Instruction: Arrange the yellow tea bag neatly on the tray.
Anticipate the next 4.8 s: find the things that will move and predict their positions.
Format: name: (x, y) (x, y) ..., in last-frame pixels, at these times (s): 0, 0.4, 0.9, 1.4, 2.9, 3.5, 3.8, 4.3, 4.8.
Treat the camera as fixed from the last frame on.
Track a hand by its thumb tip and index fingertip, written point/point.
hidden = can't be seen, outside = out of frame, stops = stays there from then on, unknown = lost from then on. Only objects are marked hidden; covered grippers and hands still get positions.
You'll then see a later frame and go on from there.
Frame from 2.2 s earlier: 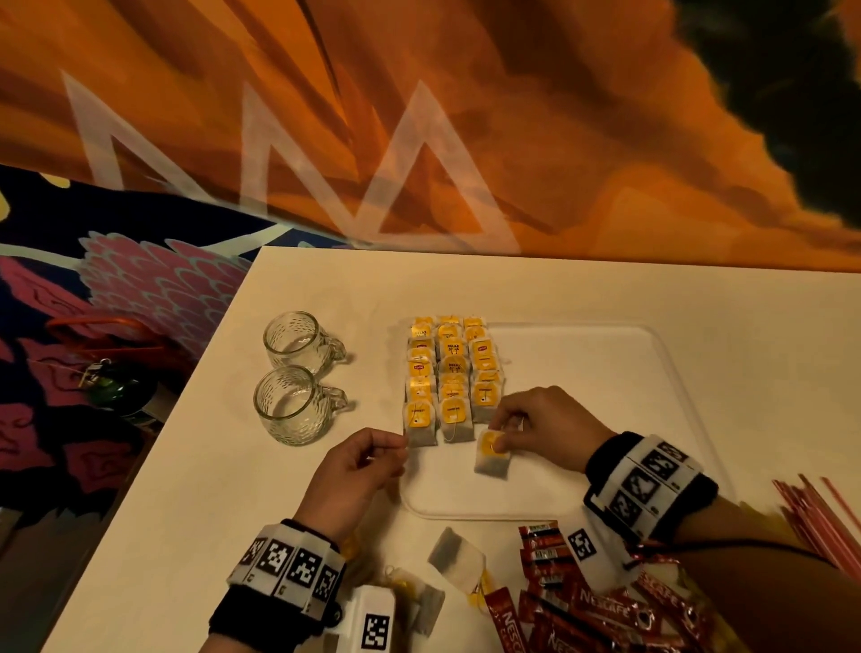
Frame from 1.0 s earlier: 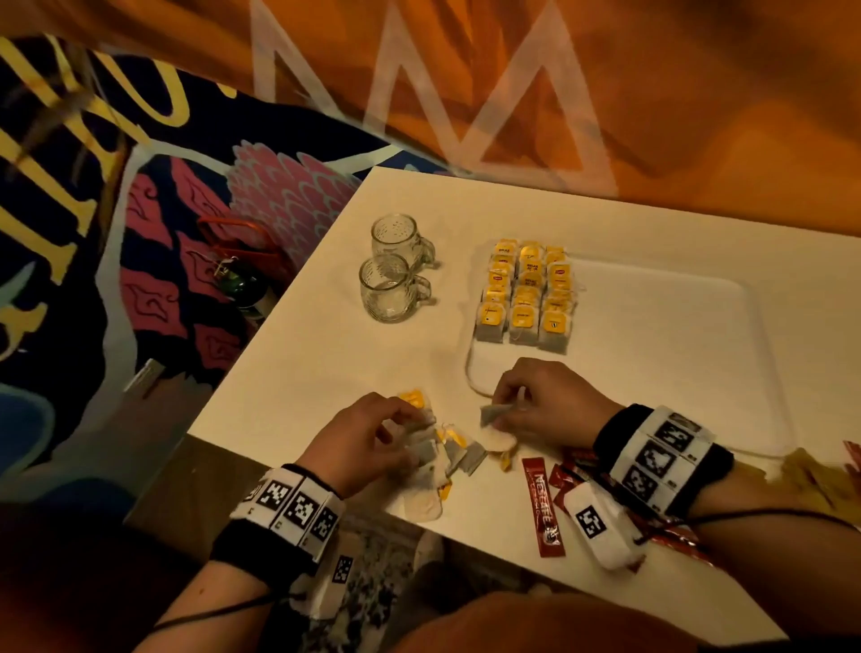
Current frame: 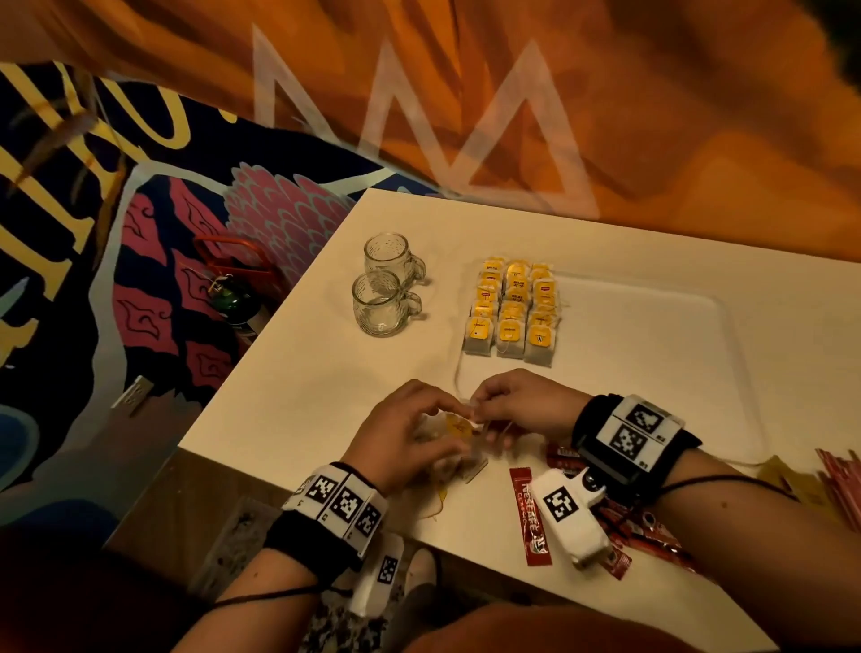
yellow-tagged tea bag: (460, 427) (366, 401) (378, 408) hidden hidden hidden hidden hidden hidden
yellow-tagged tea bag: hidden hidden hidden hidden (466, 359) (473, 325) (473, 304) (485, 296) (485, 296)
yellow-tagged tea bag: hidden hidden hidden hidden (411, 369) (429, 352) (448, 347) (480, 350) (488, 366)
left hand: (469, 447)/(469, 414) (374, 389)/(364, 396) (376, 397)/(385, 403) (399, 389)/(407, 389) (402, 359)/(405, 351) (423, 343)/(427, 338) (444, 340)/(447, 339) (480, 341)/(485, 340) (476, 328)/(477, 340)
right hand: (465, 415)/(466, 419) (411, 455)/(422, 429) (437, 416)/(446, 389) (421, 419)/(419, 394) (479, 366)/(475, 370) (485, 331)/(489, 333) (480, 310)/(484, 315) (488, 344)/(490, 331) (500, 355)/(502, 354)

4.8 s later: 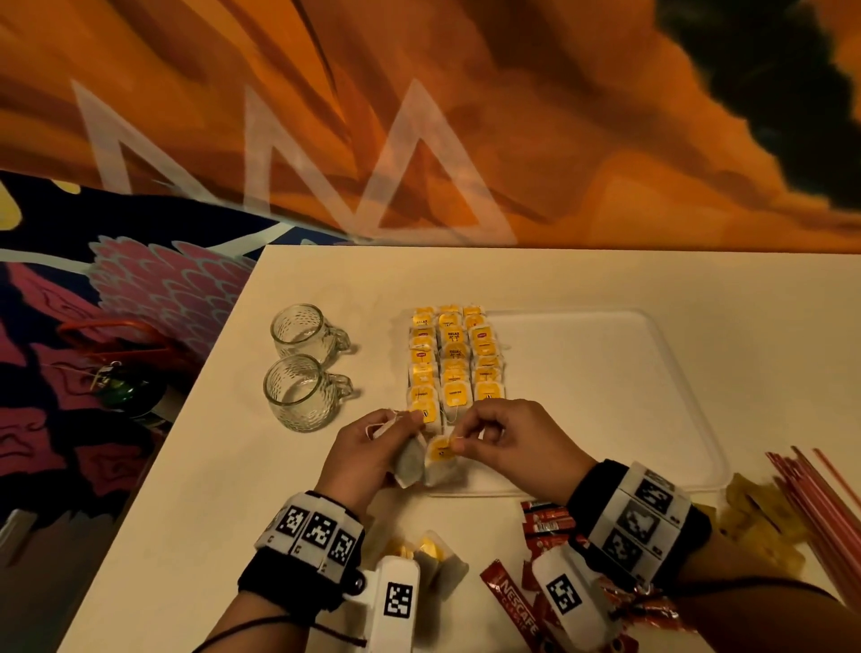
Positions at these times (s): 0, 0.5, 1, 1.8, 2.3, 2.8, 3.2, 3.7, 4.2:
yellow-tagged tea bag: hidden hidden hidden (387, 430) (398, 424) (396, 428) (406, 432) (430, 450) (424, 431)
yellow-tagged tea bag: (441, 459) (459, 423) stops
yellow-tagged tea bag: (409, 459) (392, 461) (433, 466) (421, 449) (433, 438) (510, 420) (495, 433) (492, 414) (493, 420)
left hand: (418, 414)/(423, 425) (395, 456)/(408, 434) (441, 460)/(461, 437) (421, 432)/(417, 435) (419, 424)/(428, 420) (394, 425)/(410, 417) (399, 429)/(401, 436) (426, 452)/(419, 451) (422, 427)/(413, 418)
right hand: (453, 443)/(455, 443) (469, 410)/(472, 411) (437, 396)/(419, 417) (464, 412)/(447, 404) (440, 421)/(437, 408) (516, 407)/(521, 407) (496, 419)/(503, 416) (494, 407)/(496, 388) (490, 408)/(488, 396)

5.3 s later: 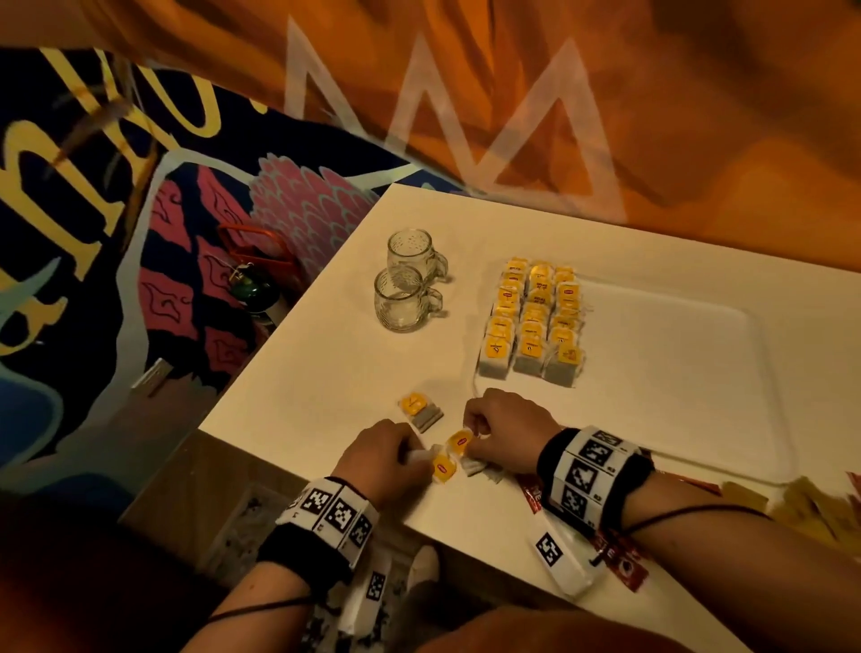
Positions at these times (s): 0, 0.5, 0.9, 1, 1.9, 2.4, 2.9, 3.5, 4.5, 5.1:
yellow-tagged tea bag: (488, 456) (488, 456) (486, 453) (486, 451) (524, 380) (525, 355) (540, 314) stops
yellow-tagged tea bag: (420, 411) (421, 411) (421, 412) (424, 411) (435, 428) (452, 395) (508, 375) (559, 373) (559, 368) hidden
yellow-tagged tea bag: (465, 450) (429, 420) (405, 400) (410, 394) (422, 410) (436, 380) (492, 350) (500, 346) (502, 354) (520, 352)
yellow-tagged tea bag: (428, 466) (413, 440) hidden hidden hidden hidden hidden (474, 336) (469, 346) (478, 341)
left hand: (433, 460)/(417, 457) (420, 402)/(435, 418) (405, 393)/(397, 401) (411, 387)/(397, 391) (426, 414)/(418, 403) (448, 386)/(442, 380) (502, 359)/(500, 356) (496, 345)/(492, 339) (496, 361)/(493, 355) (507, 362)/(504, 345)
right hand: (464, 445)/(465, 433) (435, 428)/(442, 417) (479, 453)/(467, 424) (482, 452)/(469, 425) (530, 374)/(535, 370) (527, 351)/(531, 348) (521, 361)/(506, 361) (572, 373)/(575, 374) (564, 347)/(571, 343) (528, 349)/(532, 344)

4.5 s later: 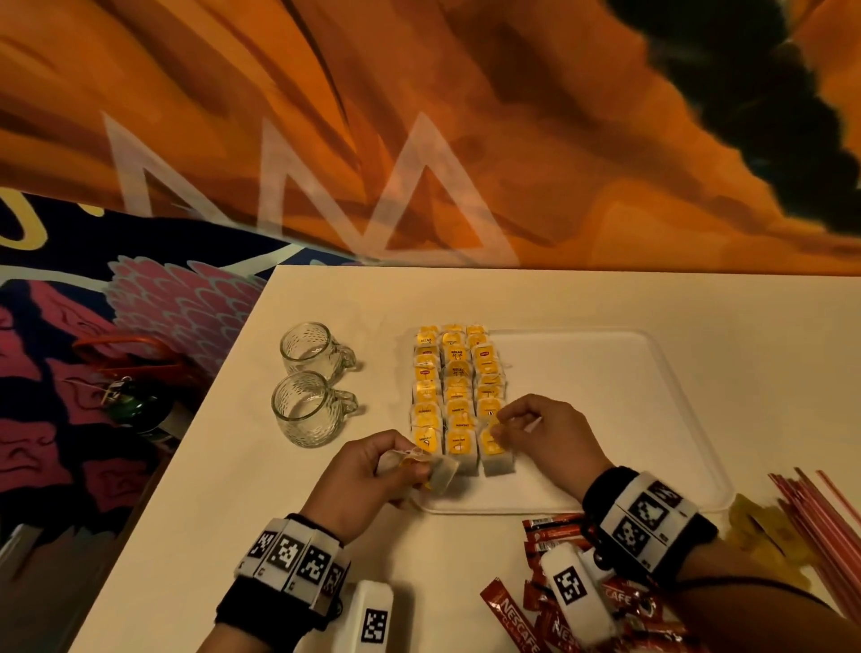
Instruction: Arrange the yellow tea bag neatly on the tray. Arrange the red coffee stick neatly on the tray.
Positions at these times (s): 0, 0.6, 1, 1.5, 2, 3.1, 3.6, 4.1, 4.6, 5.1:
yellow-tagged tea bag: (432, 467) (450, 463) (460, 455) (428, 478) hidden hidden (430, 468) stops
yellow-tagged tea bag: (394, 463) (403, 455) (361, 458) (346, 478) (402, 450) (474, 470) (471, 482) (467, 471) stops
left hand: (428, 471)/(423, 468) (440, 471)/(432, 451) (391, 466)/(385, 446) (364, 485)/(367, 462) (423, 463)/(417, 435) (474, 465)/(474, 463) (398, 474)/(401, 470) (428, 476)/(414, 470) (477, 523)/(487, 517) outside/(597, 557)
right hand: (495, 428)/(500, 421) (458, 453)/(462, 446) (468, 450)/(472, 450) (438, 465)/(440, 461) (425, 462)/(431, 456) (485, 448)/(486, 447) (474, 467)/(479, 466) (470, 451)/(478, 441) (599, 526)/(598, 510) outside/(639, 590)

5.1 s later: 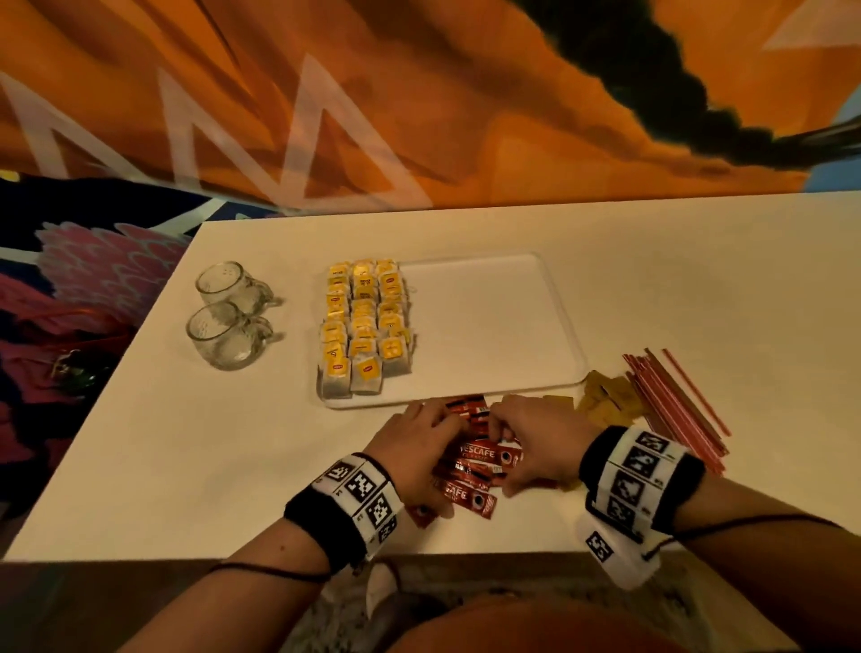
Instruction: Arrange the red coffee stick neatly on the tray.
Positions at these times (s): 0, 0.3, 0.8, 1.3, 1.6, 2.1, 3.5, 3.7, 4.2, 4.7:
red Nescafe coffee stick: hidden hidden (493, 417) (476, 354) (425, 326) (389, 307) (418, 272) (444, 274) (430, 269) (427, 269)
red Nescafe coffee stick: hidden hidden hidden (438, 364) (370, 312) (342, 289) (368, 266) (365, 270) (362, 273) (359, 283)
red Nescafe coffee stick: hidden hidden hidden (419, 363) (350, 316) (320, 294) (349, 269) (346, 275) (342, 281) (343, 288)
left hand: (455, 512)/(469, 425) (475, 484)/(476, 421) (484, 441)/(468, 406) (426, 375)/(424, 378) (383, 319)/(376, 341) (363, 298)/(353, 311) (381, 274)/(380, 274) (371, 271)/(375, 277) (364, 278)/(369, 277) (350, 291)/(359, 301)
right hand: (498, 497)/(495, 441) (495, 474)/(497, 442) (496, 436)/(501, 424) (468, 353)/(477, 347) (424, 338)/(435, 324) (374, 321)/(384, 288) (448, 268)/(444, 275) (466, 269)/(463, 272) (447, 257)/(450, 262) (443, 256)/(455, 259)

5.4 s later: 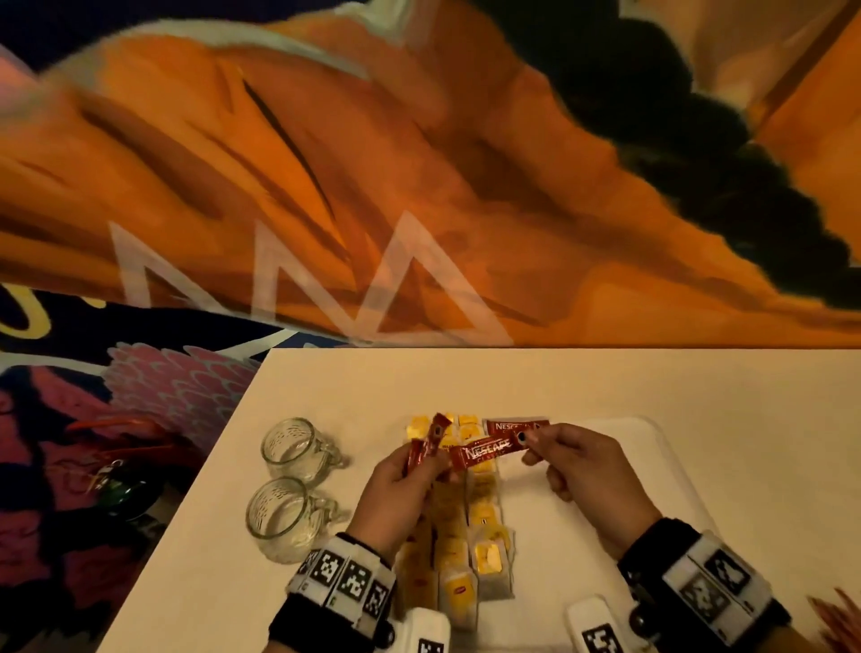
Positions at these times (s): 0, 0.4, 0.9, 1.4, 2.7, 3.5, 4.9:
red Nescafe coffee stick: (488, 448) (503, 452) (539, 454) (523, 447) stops
red Nescafe coffee stick: (433, 439) (456, 438) (465, 457) (448, 469) (492, 484) (531, 463) (519, 464)
red Nescafe coffee stick: (414, 455) (438, 458) (438, 461) (422, 466) (431, 478) (459, 480) (498, 497)
left hand: (442, 451)/(450, 461) (480, 459)/(481, 475) (457, 453)/(466, 476) (434, 462)/(445, 483) (458, 477)/(465, 497) (455, 482)/(458, 497) (465, 486)/(465, 470)
right hand: (533, 433)/(528, 448) (523, 449)/(516, 447) (576, 448)/(570, 450) (543, 435)/(556, 441) (525, 476)/(516, 480) (559, 456)/(563, 461) (526, 481)/(520, 462)

